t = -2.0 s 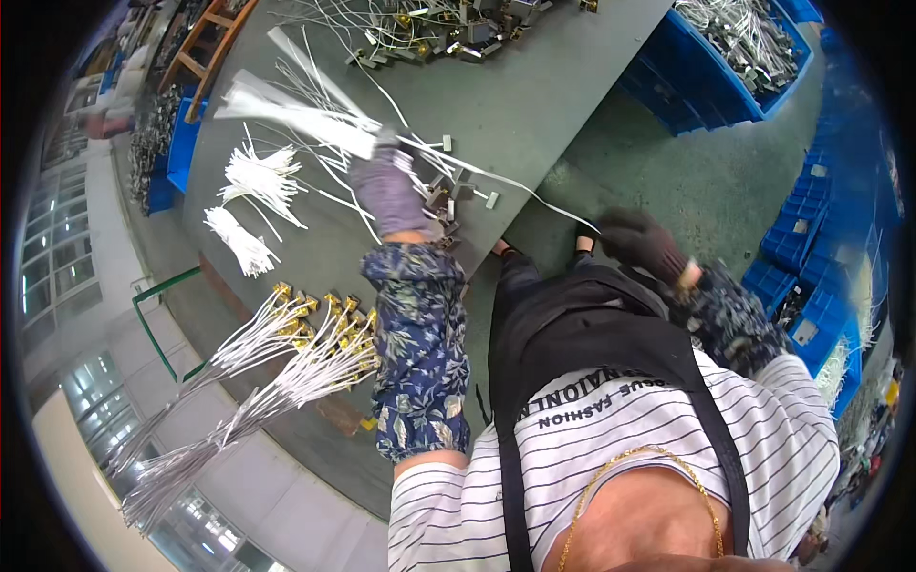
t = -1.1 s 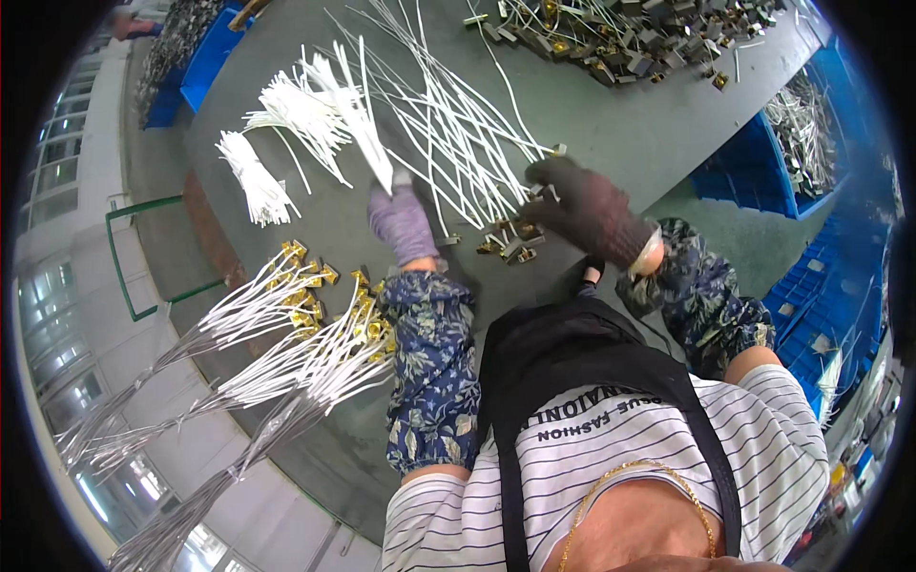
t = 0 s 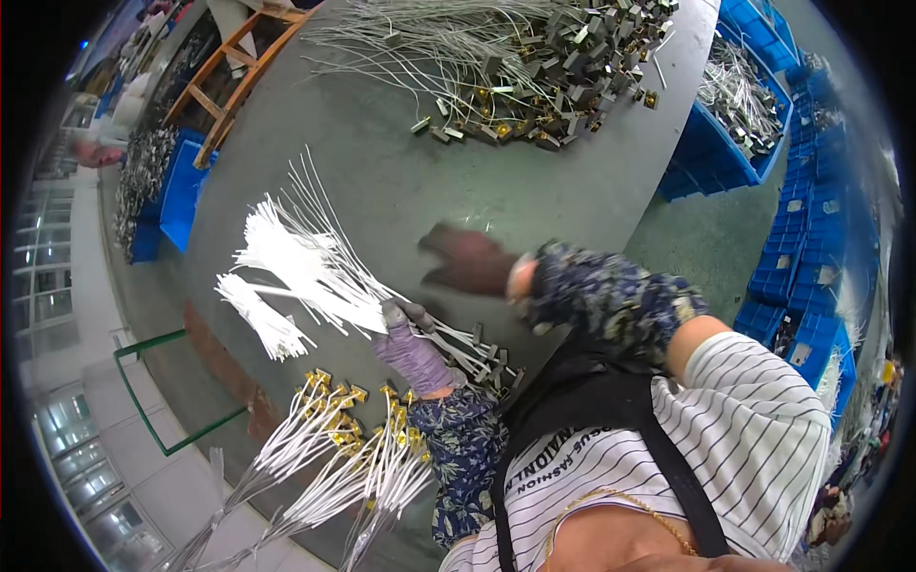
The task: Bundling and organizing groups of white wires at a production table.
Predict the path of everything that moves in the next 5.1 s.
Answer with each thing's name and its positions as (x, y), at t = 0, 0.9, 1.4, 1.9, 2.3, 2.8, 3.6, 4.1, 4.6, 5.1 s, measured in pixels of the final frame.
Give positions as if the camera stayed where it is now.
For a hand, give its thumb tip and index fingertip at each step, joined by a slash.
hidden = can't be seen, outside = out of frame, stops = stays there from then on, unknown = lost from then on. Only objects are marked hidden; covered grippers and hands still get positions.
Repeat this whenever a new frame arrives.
bunch of white sleeves: (329, 293) (504, 217) (407, 230) (585, 216) (505, 184) (447, 196) (457, 167) (561, 182) (493, 175) (408, 206)
batch of sleeved wires with connectors: (386, 297) (404, 318) stops
wire with metal connector: hidden (572, 227) (619, 277) (656, 285) (513, 192) (452, 215) stops
wire with metal connector: hidden hidden hidden hidden hidden hidden (623, 264) (613, 259) (457, 186) (450, 187)
left hand: (389, 306)/(406, 309) (549, 236)/(563, 239) (453, 209)/(465, 203) (621, 254)/(624, 258) (552, 234)/(536, 240) (493, 227)/(500, 233) (516, 174)/(519, 178) (568, 244)/(566, 247) (512, 233)/(510, 244) (459, 233)/(470, 235)
right hand: (434, 278)/(429, 245) (628, 317)/(618, 314) (698, 349)/(701, 358) (684, 339)/(681, 343) (597, 268)/(588, 249) (547, 171)/(544, 155) (707, 356)/(705, 357) (687, 333)/(683, 335) (578, 278)/(571, 241) (526, 172)/(520, 155)

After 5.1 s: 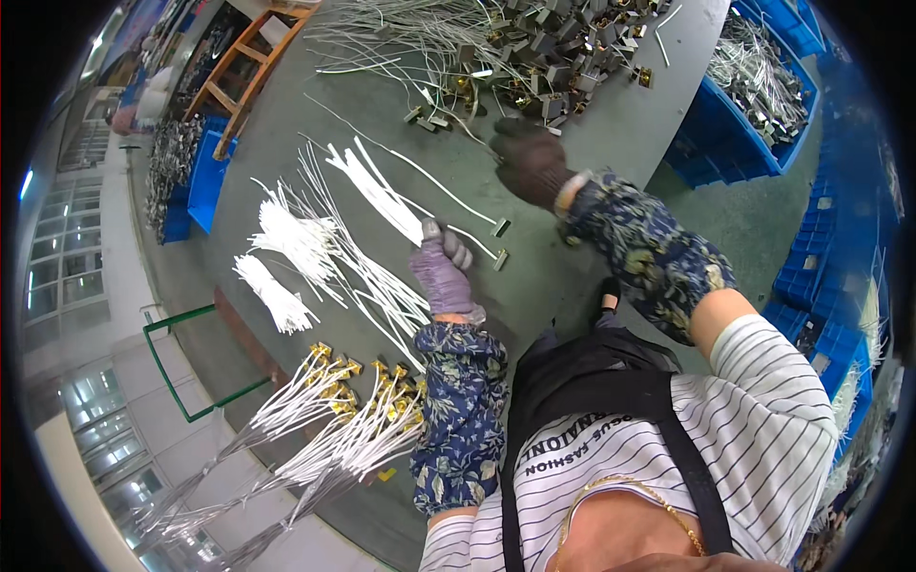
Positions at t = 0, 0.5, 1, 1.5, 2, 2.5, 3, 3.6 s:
bunch of white sleeves: (384, 197) (467, 185) (359, 155) (489, 171) (313, 207) (338, 226) (398, 170) (460, 196)
wire with metal connector: hidden (562, 231) (584, 248) (581, 251) (542, 262) (536, 247) (436, 195) hidden
left hand: (432, 221)/(445, 223) (506, 189)/(519, 193) (401, 141)/(416, 136) (536, 219)/(536, 222) (363, 194)/(376, 190) (385, 204)/(405, 195) (441, 213)/(444, 224) (492, 201)/(511, 204)
right hand: (504, 159)/(497, 141) (668, 345)/(667, 332) (696, 351)/(699, 351) (679, 346)/(679, 342) (679, 347)/(681, 346) (670, 321)/(668, 320) (510, 192)/(510, 150) (562, 182)/(561, 170)

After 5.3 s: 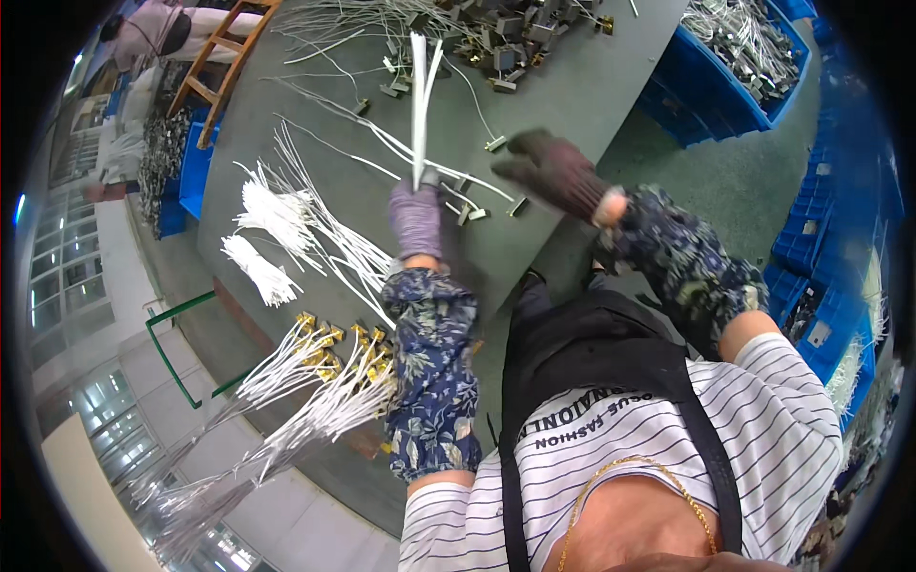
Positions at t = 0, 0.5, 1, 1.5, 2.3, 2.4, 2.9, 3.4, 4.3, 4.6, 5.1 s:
bunch of white sleeves: (421, 114) (452, 130) (326, 118) (355, 162) (366, 169) (393, 148) (452, 117) (368, 97) (340, 170) (395, 134) (459, 132)
wire with metal connector: hidden (528, 175) (568, 214) (510, 204) (411, 137) hidden hidden hidden hidden hidden hidden
wire with metal connector: hidden hidden hidden hidden (444, 65) (458, 64) (566, 185) (577, 222) (494, 212) (394, 162) hidden
wire with brass connector: hidden hidden hidden hidden hidden hidden (575, 131) (575, 131) (575, 131) (575, 131) (562, 115)
left hand: (436, 171)/(435, 183) (492, 138)/(511, 146) (377, 105)/(392, 101) (435, 169)/(450, 169) (409, 177)/(428, 183) (436, 159)/(458, 159) (486, 124)/(500, 126) (437, 94)/(448, 96) (405, 156)/(425, 152) (438, 172)/(437, 188) (512, 159)/(528, 162)
right hand: (505, 177)/(511, 165) (628, 290)/(631, 283) (686, 308)/(688, 318) (653, 261)/(655, 259) (461, 118)/(461, 103) (489, 135)/(489, 120) (678, 295)/(677, 292) (697, 327)/(699, 328) (622, 262)/(618, 261) (559, 224)/(554, 182) (601, 214)/(593, 195)

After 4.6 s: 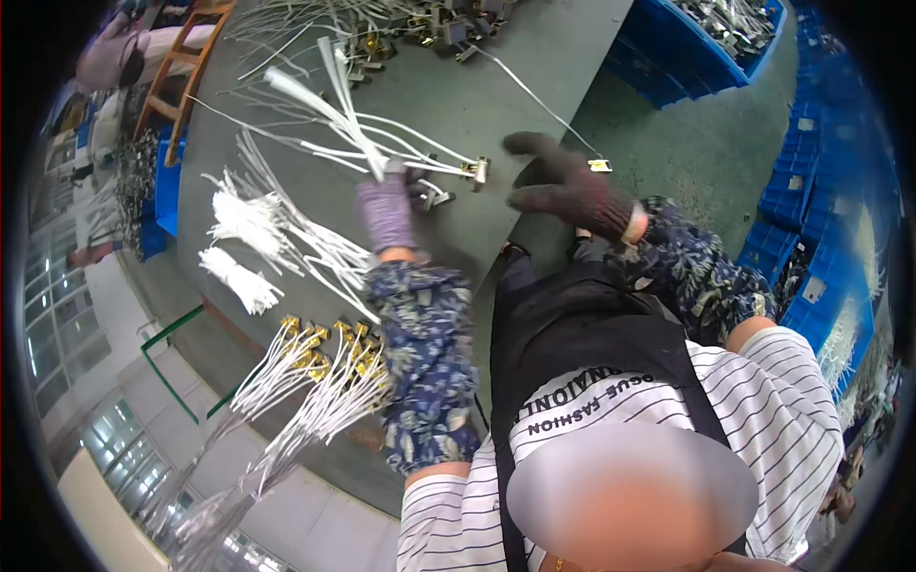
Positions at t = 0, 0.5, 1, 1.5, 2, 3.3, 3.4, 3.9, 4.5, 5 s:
bunch of white sleeves: (348, 126) (411, 114) (381, 123) (371, 115) (355, 136) (478, 104) (453, 96) (313, 76) (324, 122) (337, 129)
wire with brass connector: (530, 94) (520, 83) (574, 194) (564, 187) (473, 186) hidden hidden hidden hidden hidden
wire with metal connector: hidden hidden hidden hidden hidden (577, 176) (573, 180) (564, 177) (466, 156) (417, 158)
left hand: (397, 158)/(398, 175) (470, 135)/(488, 136) (463, 118)/(476, 119) (448, 126)/(457, 128) (426, 156)/(448, 156) (507, 124)/(525, 129) (497, 115)/(518, 125) (380, 68)/(387, 64) (403, 132)/(421, 144) (390, 158)/(406, 166)
right hand: (527, 197)/(519, 154) (573, 181)/(563, 163) (695, 284)/(698, 283) (683, 264)/(685, 266) (598, 212)/(597, 209) (669, 254)/(663, 251) (679, 267)/(676, 267) (693, 278)/(697, 284) (604, 205)/(600, 200) (494, 75)/(498, 53)

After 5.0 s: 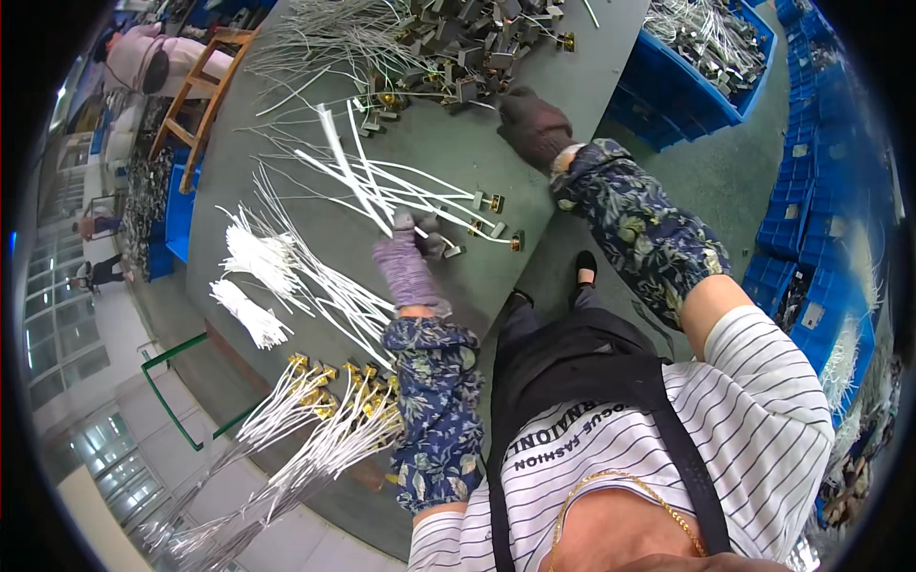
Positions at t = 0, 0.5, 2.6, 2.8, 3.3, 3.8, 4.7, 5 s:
bunch of white sleeves: (355, 179) (454, 160) (325, 195) (451, 163) (326, 215) (408, 135) (346, 168) (457, 133)
wire with metal connector: (479, 103) (549, 235) (484, 216) (395, 183) hidden hidden hidden hidden
wire with metal connector: hidden hidden hidden hidden hidden (551, 224) (507, 216) (417, 161)
left hand: (405, 209)/(419, 217) (498, 189)/(520, 188) (421, 195)/(437, 190) (481, 210)/(471, 230) (393, 211)/(413, 213) (464, 157)/(483, 164) (450, 179)/(471, 192) (455, 201)/(451, 216)
right hand: (502, 130)/(506, 108) (625, 294)/(628, 289) (608, 277)/(606, 276) (539, 249)/(537, 230) (478, 130)/(476, 106) (672, 323)/(671, 319) (653, 294)/(652, 288) (502, 225)/(500, 186)

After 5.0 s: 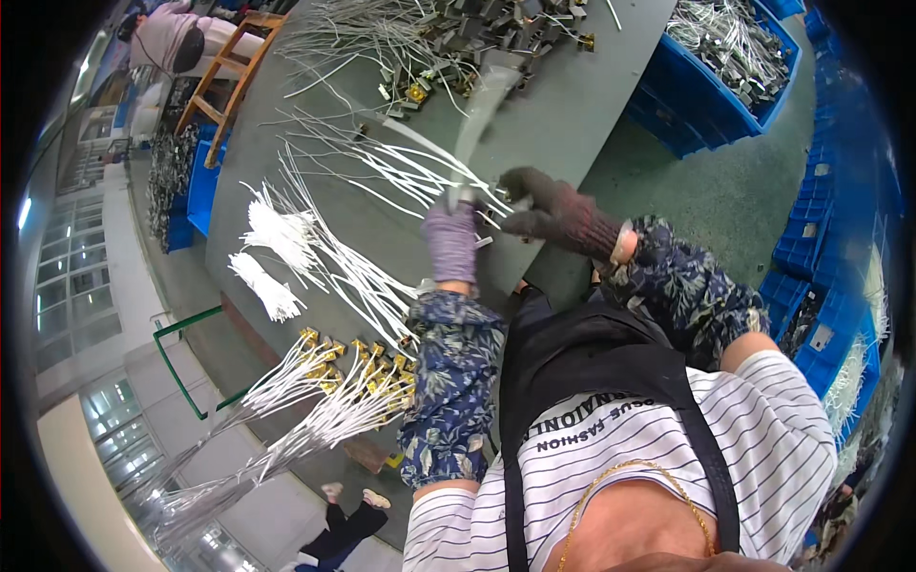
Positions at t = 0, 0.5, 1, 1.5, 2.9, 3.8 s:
bunch of white sleeves: (477, 126) (424, 146) (347, 123) (340, 162) (397, 134) (349, 106)
wire with metal connector: hidden (470, 128) (564, 225) (559, 244) hidden hidden
left hand: (471, 191)/(467, 205) (457, 172)/(475, 166) (420, 121)/(425, 115) (405, 145)/(414, 142) (417, 188)/(437, 186) (427, 131)/(435, 120)
right hand: (514, 217)/(516, 180) (547, 216)/(537, 209) (680, 337)/(683, 341) (678, 330)/(680, 333) (489, 98)/(486, 99) (684, 329)/(685, 338)

